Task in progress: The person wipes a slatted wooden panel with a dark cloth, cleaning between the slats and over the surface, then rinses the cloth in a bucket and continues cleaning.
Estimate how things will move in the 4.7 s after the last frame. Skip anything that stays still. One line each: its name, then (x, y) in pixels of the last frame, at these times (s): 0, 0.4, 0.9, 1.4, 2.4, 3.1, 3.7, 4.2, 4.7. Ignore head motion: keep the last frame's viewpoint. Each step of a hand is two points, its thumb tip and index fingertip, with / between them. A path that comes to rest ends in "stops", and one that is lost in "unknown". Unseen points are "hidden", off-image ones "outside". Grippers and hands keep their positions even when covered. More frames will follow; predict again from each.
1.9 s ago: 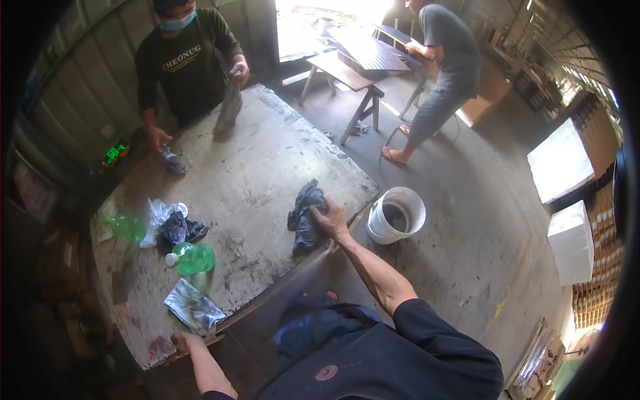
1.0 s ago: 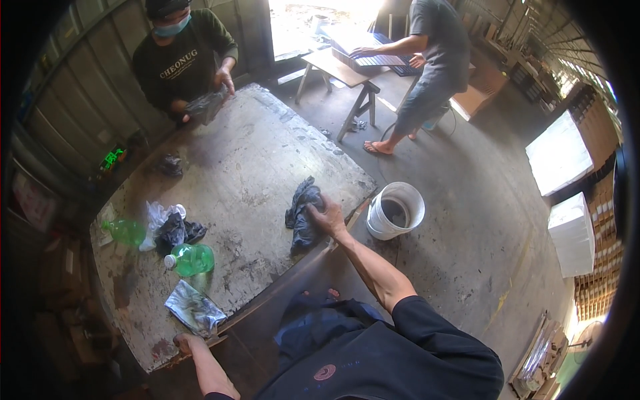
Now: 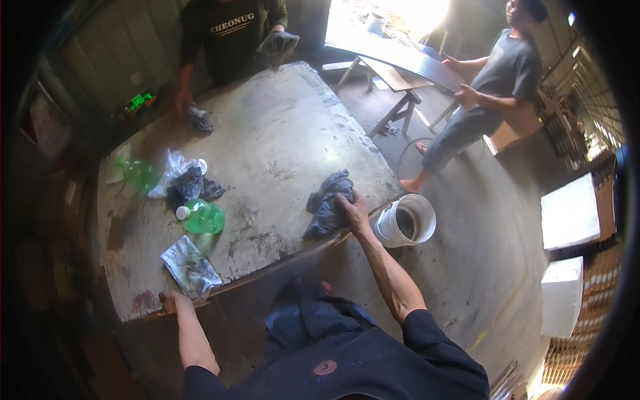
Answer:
dark blue-gray cloth: (328, 205) (348, 265) (354, 293) (380, 207) (280, 160) (319, 247) (300, 175) (322, 182) (249, 117)
slatted wooden panel: (395, 55) (395, 55) (395, 55) (395, 55) (322, 162) (318, 171) (308, 183) (311, 162) (314, 152)
left hand: (164, 297)/(170, 298) (165, 298)/(172, 299) (168, 287)/(170, 292) (323, 287)/(316, 274) (335, 242)/(331, 239) (311, 267)/(312, 258) (293, 269)/(299, 273) (311, 258)/(316, 259) (316, 252)/(324, 254)
right hand: (338, 195)/(339, 192) (365, 257)/(352, 250) (374, 288)/(360, 278) (384, 237)/(378, 211) (299, 180)/(283, 167) (348, 248)/(326, 245) (323, 198)/(310, 180) (338, 207)/(323, 189) (259, 125)/(253, 113)

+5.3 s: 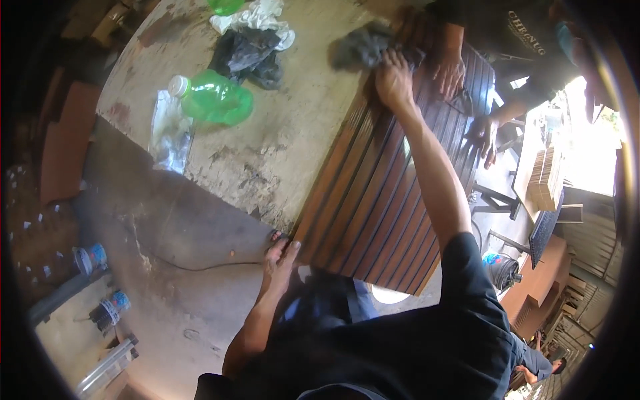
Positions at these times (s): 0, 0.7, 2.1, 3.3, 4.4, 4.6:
dark blue-gray cloth: (372, 48) (357, 91) (317, 226) (395, 264) (409, 230) (381, 261)
slatted wooden panel: (400, 160) (376, 181) (376, 198) (390, 201) (379, 211) (382, 202)
left hand: (298, 242)/(296, 249) (292, 238)/(296, 240) (274, 221)/(281, 221) (263, 217)/(265, 221) (271, 216)/(273, 223) (270, 215)/(274, 223)
right hand: (377, 78)/(379, 57) (356, 118)/(359, 96) (323, 247)/(324, 225) (388, 283)/(403, 266) (399, 253)/(414, 235) (373, 271)/(388, 253)

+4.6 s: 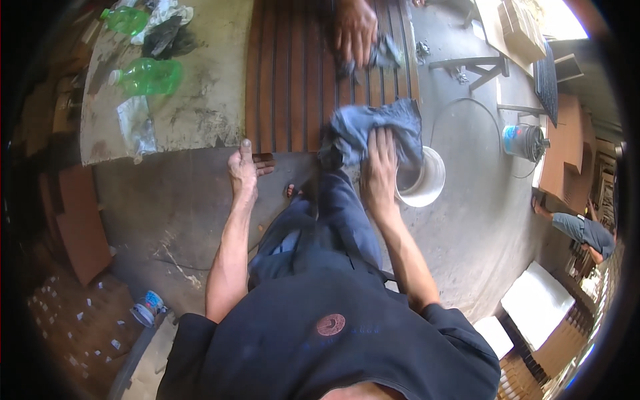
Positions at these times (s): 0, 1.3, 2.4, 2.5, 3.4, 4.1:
dark blue-gray cloth: (373, 132) (294, 113) (278, 103) (285, 123) (287, 22) (302, 88)
slatted wooden panel: (328, 62) (328, 52) (319, 44) (317, 45) (337, 49) (338, 26)
left hand: (246, 134)/(258, 145) (259, 138)/(267, 146) (266, 133)/(279, 140) (267, 133)/(273, 134) (272, 125)/(286, 135) (257, 132)/(269, 143)
right hand: (371, 147)/(375, 119) (305, 129)/(291, 105) (291, 121)/(278, 97) (295, 145)/(280, 117) (286, 44)/(284, 25) (306, 115)/(297, 88)

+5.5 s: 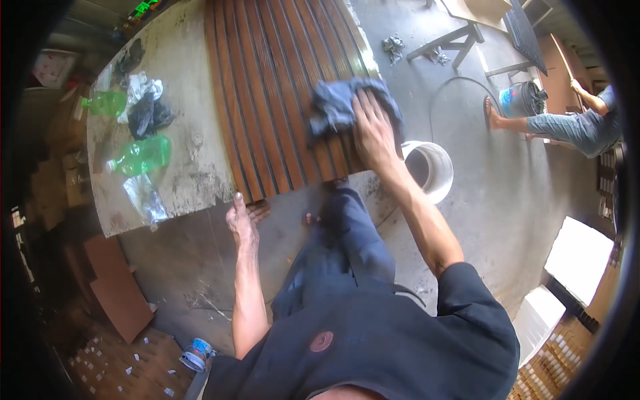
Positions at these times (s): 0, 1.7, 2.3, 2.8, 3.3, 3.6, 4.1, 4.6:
dark blue-gray cloth: (354, 110) (359, 148) (262, 160) (271, 173) (275, 167) (280, 163) (327, 139) (354, 96)
slatted wooden panel: (290, 85) (295, 104) (298, 94) (292, 118) (298, 117) (306, 98) (308, 86) (303, 84)
left hand: (235, 191)/(249, 199) (237, 192)/(253, 197) (244, 189)/(260, 190) (237, 189)/(254, 191) (241, 188)/(254, 189) (247, 184)/(259, 186) (268, 188)/(277, 188) (260, 189)/(266, 194)
right hand: (359, 120)/(355, 94) (373, 162)/(371, 136) (291, 181)/(272, 161) (302, 192)/(287, 172) (299, 188)/(282, 166) (299, 183)/(277, 158) (326, 169)/(308, 144) (337, 123)/(324, 97)

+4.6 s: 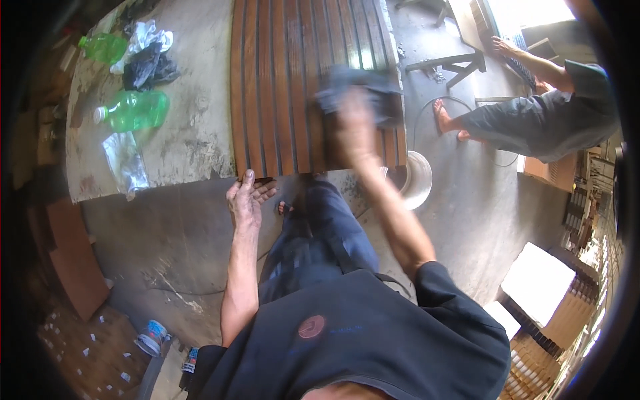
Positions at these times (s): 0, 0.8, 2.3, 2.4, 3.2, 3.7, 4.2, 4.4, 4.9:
dark blue-gray cloth: (358, 96) (259, 91) (304, 117) (298, 66) (269, 217) (257, 245) (215, 149) (283, 127) (280, 118)
slatted wooden panel: (312, 75) (301, 72) (296, 59) (300, 60) (304, 92) (304, 92) (304, 92) (312, 85) (314, 72)
left hand: (250, 170)/(254, 176) (249, 174)/(254, 180) (248, 176)/(253, 180) (248, 175)/(253, 178) (247, 207)/(262, 202) (287, 237)/(280, 228) (212, 160)/(210, 154) (288, 134)/(258, 110) (271, 124)/(264, 103)
right hand: (336, 118)/(330, 92) (284, 103)/(268, 82) (323, 120)/(308, 103) (318, 78)/(308, 60) (290, 223)/(273, 223) (287, 233)/(290, 221) (375, 98)/(388, 76) (374, 100)/(390, 76) (372, 104)/(388, 79)

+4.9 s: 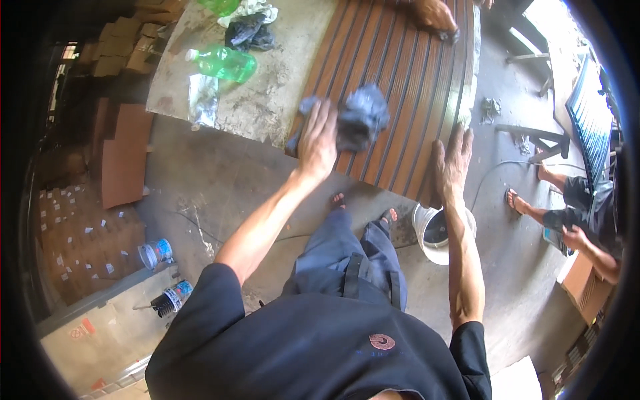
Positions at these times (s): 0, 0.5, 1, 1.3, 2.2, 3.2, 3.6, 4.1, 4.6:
dark blue-gray cloth: (345, 120) (334, 123) (365, 146) (415, 87) (424, 160) (422, 178) (426, 168) (430, 157) (430, 156)
slatted wooden panel: (392, 90) (392, 87) (393, 87) (373, 81) (379, 105) (375, 107) (371, 113) (364, 118) (369, 118)
left hand: (334, 122)/(335, 101) (326, 128)/(325, 108) (358, 142)/(368, 125) (420, 93)/(428, 78) (432, 164)/(447, 154) (422, 179)/(440, 173) (421, 170)/(442, 164) (439, 154)/(451, 147) (442, 151)/(453, 142)
right hand: (438, 143)/(463, 124) (450, 144)/(469, 129) (454, 142)/(464, 128) (447, 143)/(455, 127) (450, 136)/(456, 120) (451, 134)/(455, 115) (451, 133)/(454, 114) stops

